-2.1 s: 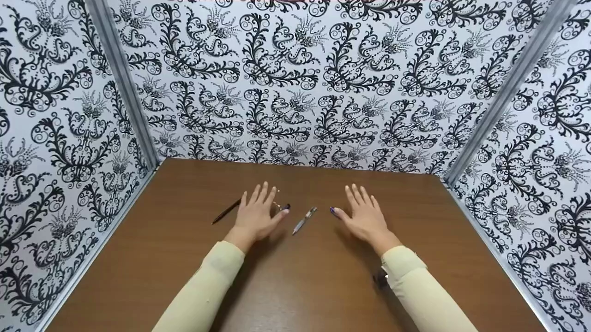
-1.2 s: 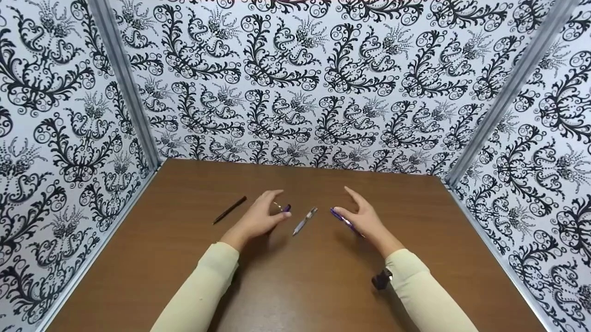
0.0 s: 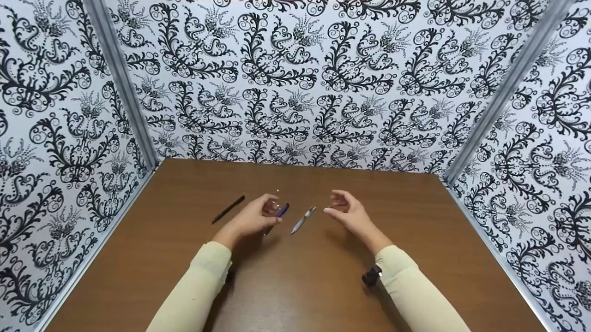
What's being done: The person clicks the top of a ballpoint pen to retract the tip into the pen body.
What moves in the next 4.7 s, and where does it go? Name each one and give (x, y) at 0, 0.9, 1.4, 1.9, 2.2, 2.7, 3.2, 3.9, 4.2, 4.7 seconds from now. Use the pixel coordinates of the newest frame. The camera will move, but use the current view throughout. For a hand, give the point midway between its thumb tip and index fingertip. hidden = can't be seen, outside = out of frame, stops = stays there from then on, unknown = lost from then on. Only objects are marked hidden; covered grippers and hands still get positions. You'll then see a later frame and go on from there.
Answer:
left hand: (282, 212) (266, 213) (255, 213) (248, 213) (243, 212) (236, 211) (229, 211) stops
right hand: (331, 204) (308, 200) (297, 198) (290, 196) (284, 195) (275, 194) (266, 194) (261, 193) stops

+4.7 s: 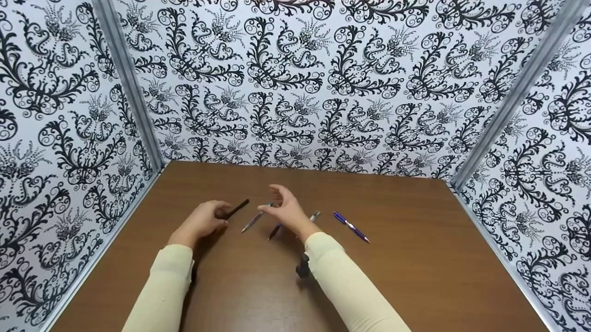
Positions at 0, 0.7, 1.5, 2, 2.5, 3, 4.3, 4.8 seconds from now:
black pen: (233, 213) (233, 213) (234, 212) (235, 211) (240, 205) (252, 202) (279, 204) (293, 204)
left hand: (231, 217) (230, 219) (229, 220) (228, 219) (235, 215) (245, 214) (275, 219) (291, 222)
right hand: (265, 198) (266, 199) (260, 201) (254, 199) (257, 195) (264, 192) (287, 192) (299, 190)

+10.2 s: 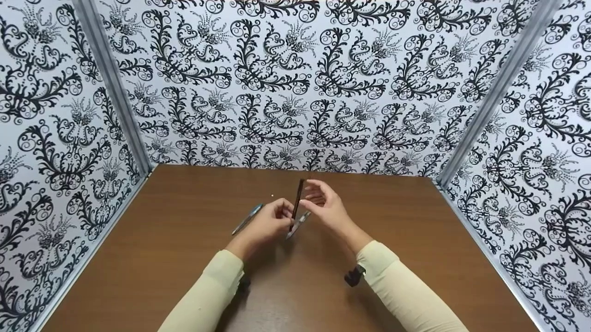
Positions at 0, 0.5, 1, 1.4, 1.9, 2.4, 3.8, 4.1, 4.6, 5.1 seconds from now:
black pen: (296, 205) (288, 205) (274, 205) (260, 205) (249, 206) (242, 206) (230, 207) (227, 205) (224, 205) (222, 210)
left hand: (295, 220) (286, 221) (270, 223) (255, 222) (243, 220) (235, 219) (223, 216) (219, 215) (216, 214) (215, 217)
right hand: (306, 195) (299, 200) (285, 199) (275, 200) (267, 200) (264, 199) (251, 196) (247, 196) (242, 196) (240, 201)

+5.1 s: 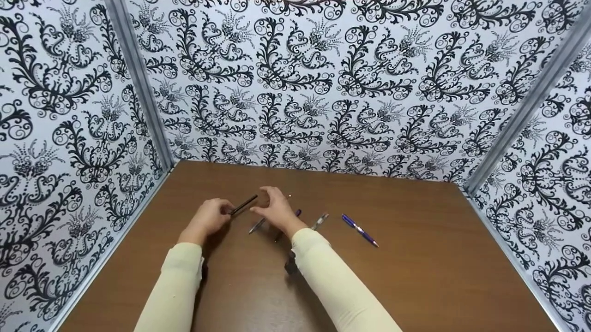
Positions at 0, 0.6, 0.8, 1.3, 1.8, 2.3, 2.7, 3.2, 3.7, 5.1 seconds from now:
light blue and silver pen: (263, 219) (263, 219) (263, 219) (263, 219) (263, 219) (263, 219) (263, 219) (263, 219) (266, 217) (284, 208)
left hand: (233, 215) (230, 218) (230, 219) (233, 217) (249, 217) (262, 221) (265, 224) (266, 226) (263, 225) (278, 222)
right hand: (258, 200) (256, 205) (255, 206) (259, 205) (269, 207) (280, 207) (283, 207) (285, 207) (280, 209) (296, 198)

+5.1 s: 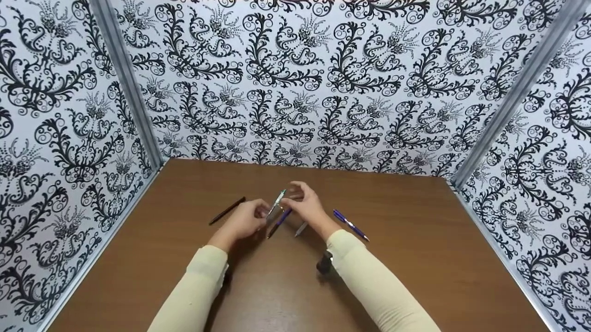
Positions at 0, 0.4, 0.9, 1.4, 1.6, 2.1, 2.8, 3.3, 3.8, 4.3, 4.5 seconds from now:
light blue and silver pen: (275, 205) (282, 203) (290, 203) (300, 200) (303, 201) (308, 202) stops
left hand: (269, 218) (277, 218) (285, 218) (296, 219) (300, 220) (306, 221) stops
right hand: (288, 195) (293, 193) (300, 192) (307, 190) stops

